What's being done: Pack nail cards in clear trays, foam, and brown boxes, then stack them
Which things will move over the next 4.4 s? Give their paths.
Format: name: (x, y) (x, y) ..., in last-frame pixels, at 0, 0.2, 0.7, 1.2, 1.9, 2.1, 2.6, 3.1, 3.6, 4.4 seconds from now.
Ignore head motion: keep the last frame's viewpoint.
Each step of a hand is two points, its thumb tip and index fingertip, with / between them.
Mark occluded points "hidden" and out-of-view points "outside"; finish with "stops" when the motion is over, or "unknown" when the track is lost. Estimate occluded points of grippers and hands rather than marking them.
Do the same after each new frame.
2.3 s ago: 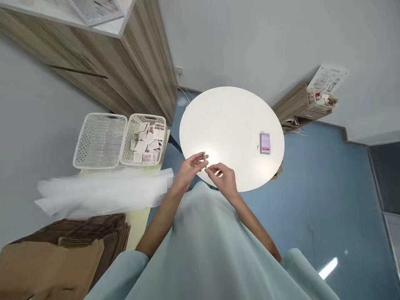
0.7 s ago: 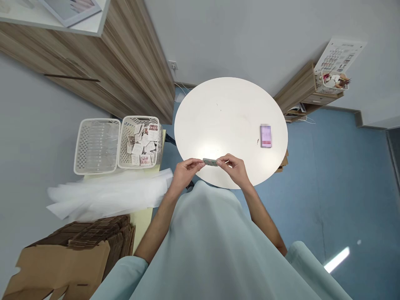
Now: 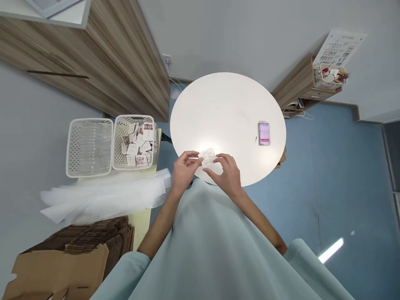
nail card with dark press-on nails: (208, 157) (209, 157) (205, 155) (196, 159) (199, 162) (193, 161) stops
clear plastic hinged tray: hidden hidden hidden hidden hidden hidden hidden hidden (170, 145) (246, 155)
left hand: (204, 158)/(198, 155) (207, 159)/(201, 154) (201, 156)/(195, 149) (187, 160)/(186, 158) (152, 163)/(153, 158) (107, 160)/(106, 154) (102, 154)/(105, 142) (95, 150)/(101, 144) (166, 145)/(167, 142) (250, 156)/(242, 155)
right hand: (205, 168)/(211, 162) (204, 164)/(206, 160) (207, 159)/(206, 161) (195, 160)/(198, 163) (190, 160)/(191, 160) (174, 160)/(175, 160) (160, 162)/(162, 163) (165, 162)/(166, 163) (191, 155)/(192, 154) (246, 161)/(245, 152)

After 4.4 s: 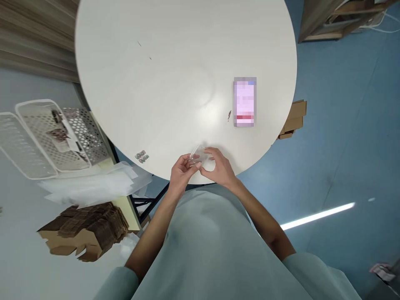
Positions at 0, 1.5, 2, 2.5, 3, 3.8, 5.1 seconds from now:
nail card with dark press-on nails: (142, 156) (142, 156) (144, 156) (147, 156) (135, 159) (115, 185) (107, 200)
clear plastic hinged tray: (199, 157) (153, 170) (84, 196) (41, 205) (60, 190) (97, 185) (94, 206)
left hand: (200, 163)/(195, 156) (145, 177)/(153, 159) (75, 201)/(98, 177) (28, 207)/(45, 188) (48, 191)/(62, 176) (82, 186)/(98, 168) (86, 188)/(110, 176)
right hand: (200, 167)/(201, 151) (166, 159)/(165, 157) (77, 187)/(103, 178) (149, 163)/(141, 152) (133, 164)/(137, 160) (110, 191)/(115, 183) (74, 215)/(100, 198)

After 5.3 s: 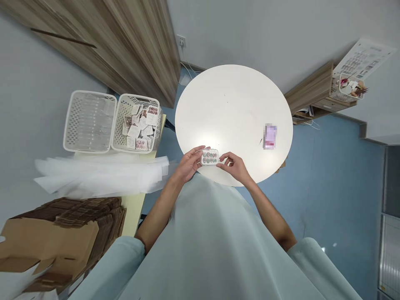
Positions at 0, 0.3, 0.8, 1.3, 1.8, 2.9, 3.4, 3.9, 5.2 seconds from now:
nail card with dark press-on nails: (210, 157) (209, 157) (203, 156) (194, 153) (191, 153) (184, 156) (184, 156) hidden hidden
clear plastic hinged tray: (210, 157) (209, 157) (203, 156) (194, 153) (191, 153) (184, 156) (184, 156) hidden hidden
white foam sheet: hidden hidden hidden hidden hidden (126, 182) (108, 182) (193, 152) (226, 150)
left hand: (203, 151)/(206, 147) (203, 150)/(206, 145) (197, 159)/(195, 153) (190, 154)/(187, 154) (182, 159)/(183, 156) (113, 185)/(117, 183) (104, 179)/(113, 175) (190, 150)/(184, 142) (211, 144)/(209, 142)
right hand: (217, 164)/(221, 161) (213, 164)/(215, 167) (207, 162)/(209, 166) (198, 157)/(198, 160) (196, 156)/(201, 160) (142, 174)/(145, 174) (108, 179)/(117, 176) (200, 160)/(203, 161) (242, 147)/(242, 150)

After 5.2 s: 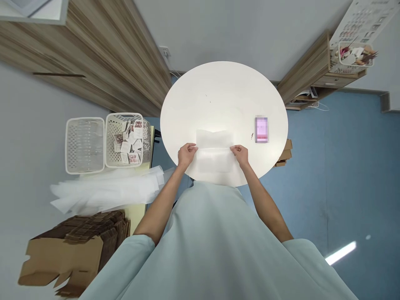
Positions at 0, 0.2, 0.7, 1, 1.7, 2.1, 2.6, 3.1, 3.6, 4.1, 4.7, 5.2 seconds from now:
nail card with dark press-on nails: hidden hidden (199, 157) (213, 159) (212, 160) hidden hidden hidden hidden hidden hidden hidden
clear plastic hinged tray: hidden (189, 150) (199, 157) (213, 159) (213, 160) hidden hidden hidden hidden hidden hidden hidden
white foam sheet: (214, 152) (215, 152) (217, 153) (217, 151) (214, 152) (210, 149) (209, 151) (209, 149) (209, 152) (206, 153) (206, 148) (205, 146)
left hand: (197, 148)/(196, 146) (191, 150)/(190, 145) (200, 164)/(200, 151) (212, 166)/(214, 154) (209, 167)/(213, 154) (205, 159)/(204, 160) (204, 161)/(203, 162) (205, 163)/(210, 154) (204, 172)/(212, 163) (207, 170)/(210, 162) (203, 155)/(198, 154) (202, 155)/(207, 147)
right hand: (230, 146)/(232, 148) (230, 146)/(232, 148) (231, 145)/(233, 147) (232, 148)/(235, 148) (222, 165)/(221, 167) (204, 166)/(204, 169) (216, 161)/(219, 160) (215, 161)/(216, 162) (215, 163)/(217, 164) (217, 168)/(212, 161) (213, 154)/(214, 153) (211, 158)/(205, 148)

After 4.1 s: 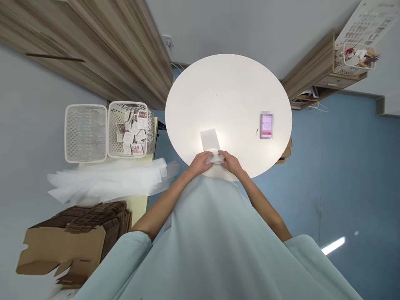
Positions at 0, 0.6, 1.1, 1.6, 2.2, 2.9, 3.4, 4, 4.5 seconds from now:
white foam sheet: (211, 147) (211, 142) (210, 140) (210, 152) (210, 144) (204, 144) (187, 149) stops
left hand: (211, 163)/(215, 156) (207, 149)/(202, 147) (208, 148)/(213, 141) (211, 163)/(209, 151) (206, 148)/(204, 148) (200, 151)/(198, 148) (180, 156)/(180, 154) (162, 176)/(164, 172) (144, 221)/(145, 214)
right hand: (222, 162)/(217, 155) (218, 147)/(219, 147) (216, 152)/(210, 142) (214, 163)/(212, 153) (216, 146)/(217, 146) (206, 156)/(208, 147) (188, 162)/(191, 152) (177, 175)/(180, 174) (162, 208)/(167, 205)

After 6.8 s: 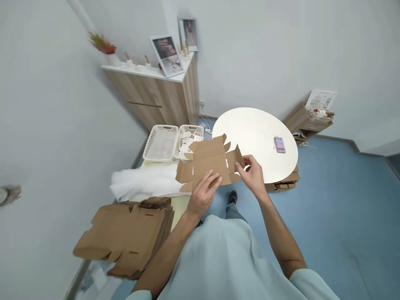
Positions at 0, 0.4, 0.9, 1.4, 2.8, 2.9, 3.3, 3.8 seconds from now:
brown cardboard folding box: (209, 164) (251, 149) (253, 156) stops
left hand: (209, 188)/(224, 178) (251, 165)/(261, 163) (251, 168)/(255, 164) (247, 165)/(248, 161) (243, 156)/(240, 154) (243, 156)/(242, 156) (249, 158)/(247, 157) (248, 159)/(248, 160)
right hand: (237, 163)/(239, 161) (272, 155)/(272, 156) (273, 161)/(272, 161) (262, 150)/(264, 143) (261, 164)/(261, 151) (261, 164)/(261, 151) (260, 167)/(260, 151) (269, 159)/(271, 152)

